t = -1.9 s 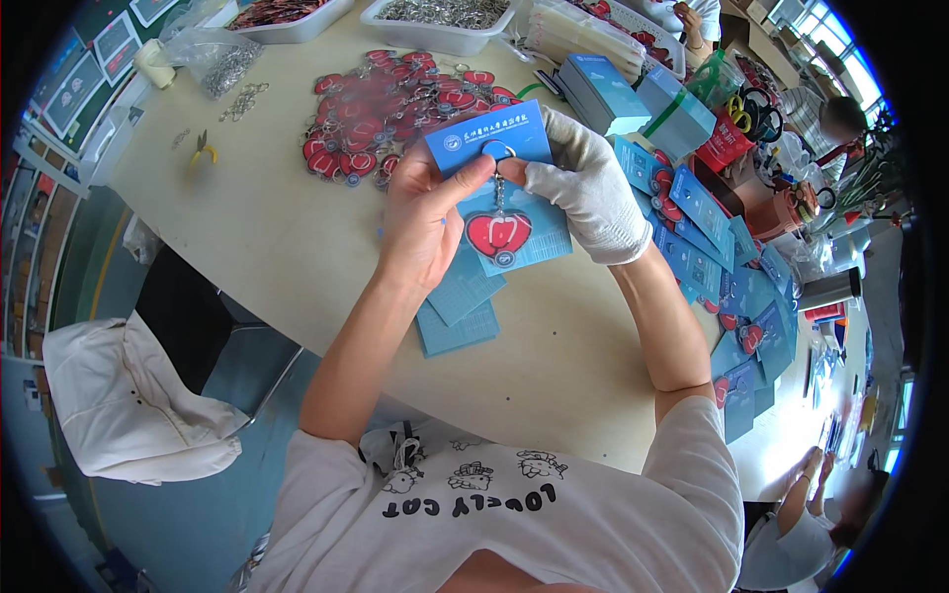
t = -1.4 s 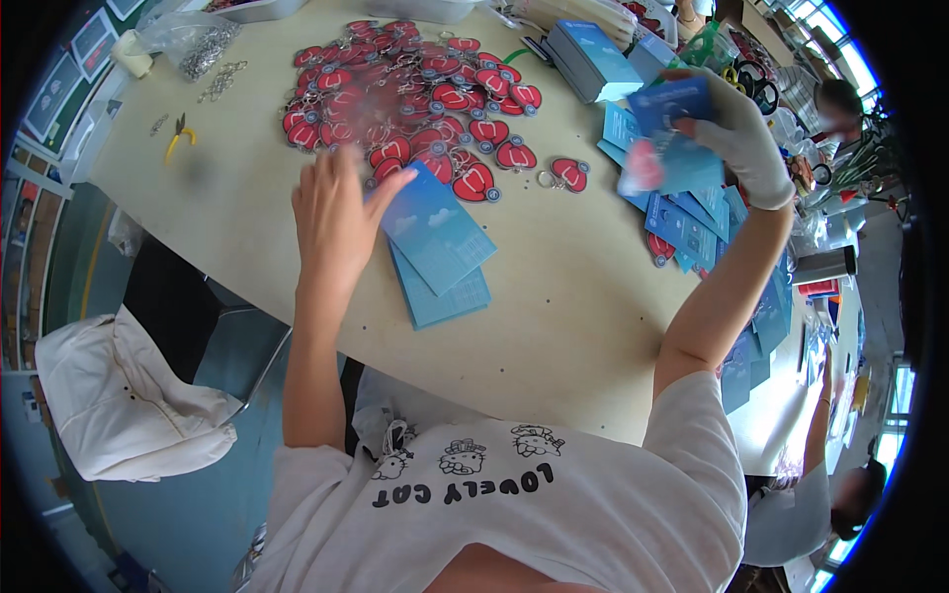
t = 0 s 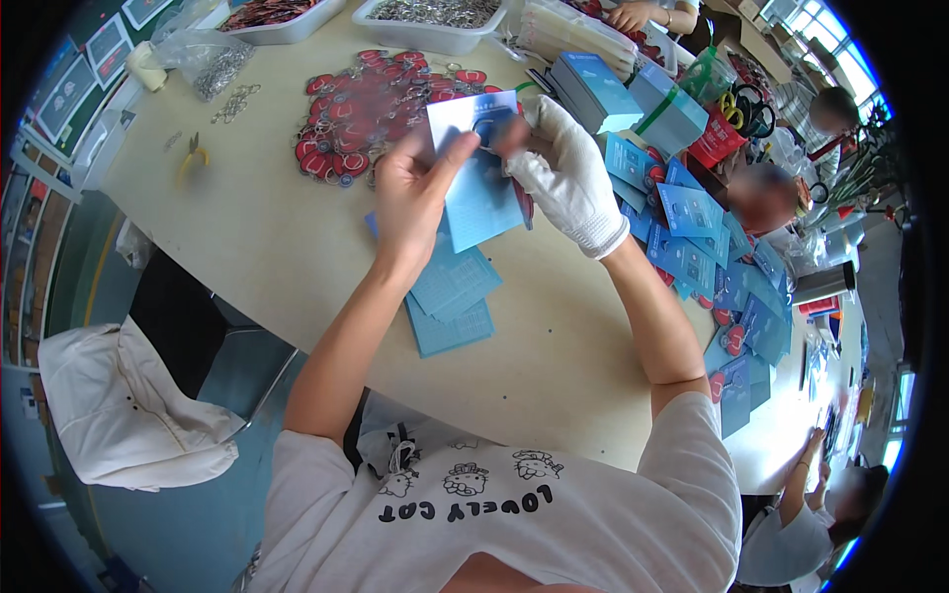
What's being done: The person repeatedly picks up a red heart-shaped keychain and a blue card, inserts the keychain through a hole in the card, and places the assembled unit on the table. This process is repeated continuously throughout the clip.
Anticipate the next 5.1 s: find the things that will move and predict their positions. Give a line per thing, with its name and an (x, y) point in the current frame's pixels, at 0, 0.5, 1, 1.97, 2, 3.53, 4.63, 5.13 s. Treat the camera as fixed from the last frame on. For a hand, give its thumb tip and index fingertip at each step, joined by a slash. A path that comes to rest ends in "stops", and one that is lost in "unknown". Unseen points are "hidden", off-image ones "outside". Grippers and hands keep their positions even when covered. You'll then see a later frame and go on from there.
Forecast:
blue card: (479, 169) (471, 147) (472, 161) (533, 149) (535, 148) (757, 245) (726, 266) (726, 266)
red heart keychain: (523, 200) (485, 205) (475, 203) (516, 205) (516, 201) (734, 302) (721, 281) (721, 281)
blue card: (449, 274) (449, 274) (449, 274) (449, 274) (449, 274) (438, 244) (414, 201) (369, 164)
left hand: (468, 138)/(469, 133) (463, 144)/(465, 127) (469, 147)/(466, 129) (492, 177)/(469, 165) (492, 176)/(470, 169) (406, 225)/(369, 228) (374, 157)/(378, 164) (329, 130)/(342, 135)
right hand: (513, 158)/(514, 145) (498, 147)/(515, 137) (506, 145)/(514, 96) (546, 152)/(577, 102) (547, 152)/(578, 101) (777, 219)/(776, 178) (463, 165)/(469, 153) (494, 134)/(488, 108)

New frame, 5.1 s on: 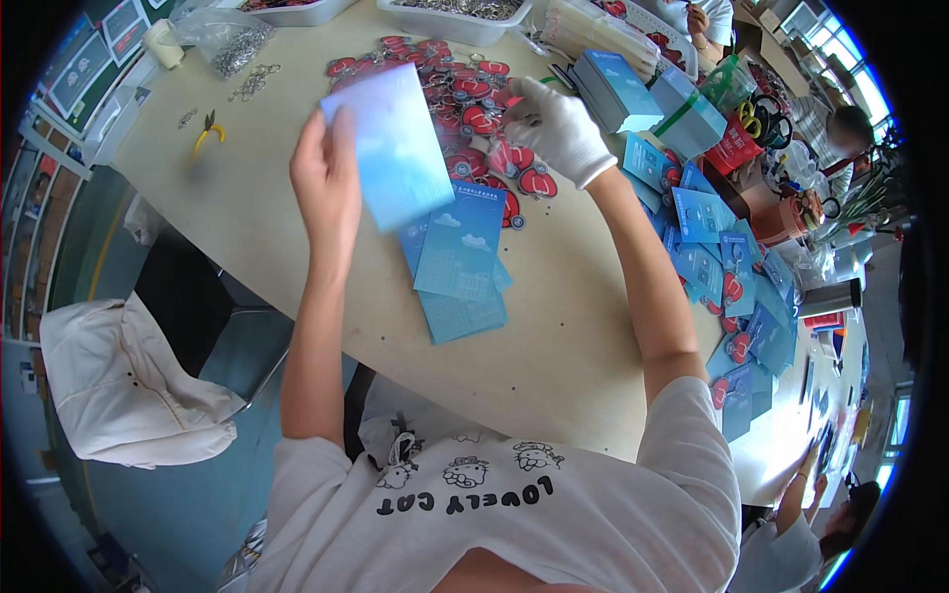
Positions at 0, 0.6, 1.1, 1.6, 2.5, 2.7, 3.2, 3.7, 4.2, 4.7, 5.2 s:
blue card: (390, 147) (471, 111) (477, 113) (563, 134) (674, 225) stops
red heart keychain: (512, 157) (481, 135) (475, 139) (511, 146) (654, 228) stops
blue card: (460, 242) (460, 242) (460, 242) (460, 242) (435, 203) (407, 127) (473, 99) (514, 131) (511, 128) (510, 130) (494, 143)
red heart keychain: hidden hidden hidden hidden (510, 176) (512, 176) (561, 121) (523, 163) (503, 159) (502, 164) (489, 182)
left hand: (351, 111)/(364, 116) (462, 96)/(468, 84) (469, 99)/(472, 86) (459, 126)/(441, 101) (421, 180)/(414, 171) (390, 116)/(392, 112) (457, 93)/(458, 88) (512, 122)/(512, 110) (499, 114)/(504, 98) (499, 117)/(510, 100) (502, 127)/(498, 98)
right hand: (515, 125)/(510, 99) (512, 102)/(509, 84) (511, 89)/(528, 65) (571, 110)/(558, 90) (507, 175)/(504, 163) (551, 149)/(540, 139) (576, 104)/(564, 88) (543, 122)/(543, 103) (536, 116)/(541, 98) (543, 114)/(537, 91) (527, 126)/(534, 86)

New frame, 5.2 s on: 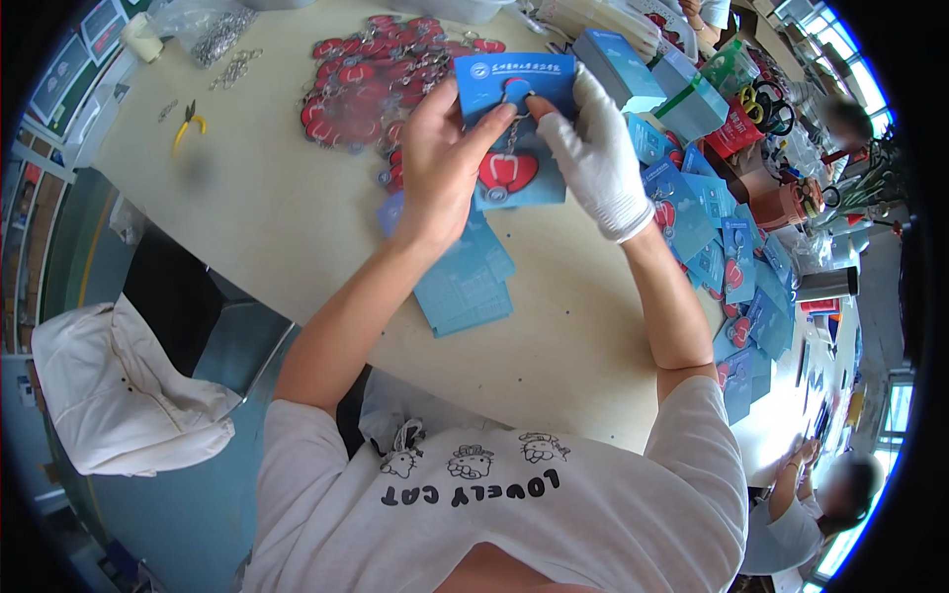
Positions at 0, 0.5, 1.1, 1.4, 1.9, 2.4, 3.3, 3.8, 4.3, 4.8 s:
blue card: (517, 129) (714, 244) stops
red heart keychain: (507, 170) (692, 219) stops
blue card: (457, 267) (445, 252) (418, 68) (483, 114) (497, 106) (498, 140) (669, 191) stops
red heart keychain: hidden (518, 141) (509, 176) (526, 148) (494, 141) (493, 172) (653, 224) stops
blue card: hidden hidden (464, 234) (464, 234) (464, 234) (464, 234) (418, 200) (407, 131) (497, 99) (494, 110)
red heart keychain: hidden hidden hidden (513, 182) (513, 182) (509, 185) (505, 188) (543, 104) (485, 142) (487, 146)
left hand: (513, 109)/(508, 78) (422, 231)/(385, 217) (388, 65)/(383, 73) (466, 76)/(471, 81) (489, 95)/(489, 75) (493, 108)/(482, 72) (400, 191)/(372, 163) (381, 112)/(376, 93) (477, 96)/(481, 76) (480, 95)/(480, 75)
right hand: (538, 108)/(544, 67) (655, 130)/(652, 116) (521, 133)/(512, 124) (535, 99)/(528, 90) (530, 93)/(533, 79) (513, 109)/(526, 86) (490, 167)/(485, 151) (549, 104)/(537, 94) (538, 100)/(523, 89) (532, 84)/(531, 65)

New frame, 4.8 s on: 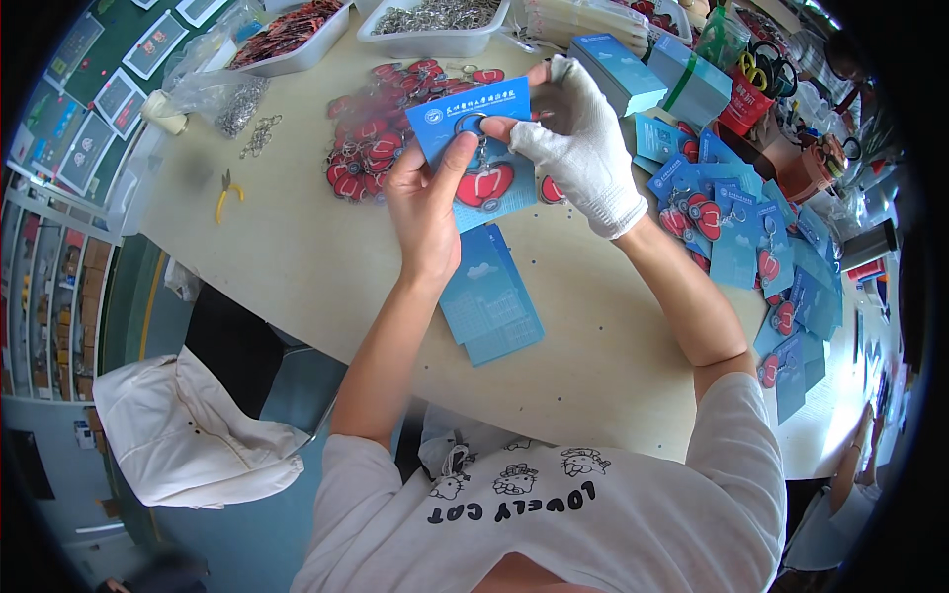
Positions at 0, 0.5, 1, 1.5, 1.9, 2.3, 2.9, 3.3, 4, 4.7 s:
blue card: (477, 153) (539, 160) (659, 208) (738, 253) stops
red heart keychain: (485, 184) (518, 192) hidden hidden hidden hidden hidden hidden hidden hidden
blue card: (482, 282) (482, 282) (462, 273) (395, 204) (422, 142) (417, 144) (458, 145) (454, 143) (487, 172) (468, 165)
red heart keychain: hidden hidden (504, 185) (504, 185) (504, 185) (534, 199) (501, 150) (449, 176) (464, 225) (425, 232)
left hand: (465, 140)/(462, 119) (479, 173)/(458, 151) (449, 255)/(411, 228) (359, 179)/(357, 163) (391, 119)/(389, 108) (395, 121)/(394, 111) (444, 122)/(447, 109) (450, 126)/(450, 110) (486, 131)/(468, 97) (482, 128)/(462, 98)
right hand: (512, 116)/(509, 97) (542, 139)/(534, 113) (591, 158)/(584, 139) (513, 171)/(519, 160) (542, 155)/(556, 144) (525, 175)/(535, 163) (502, 113)/(493, 111) (487, 110)/(482, 91) (506, 136)/(495, 106) (495, 125)/(506, 90)

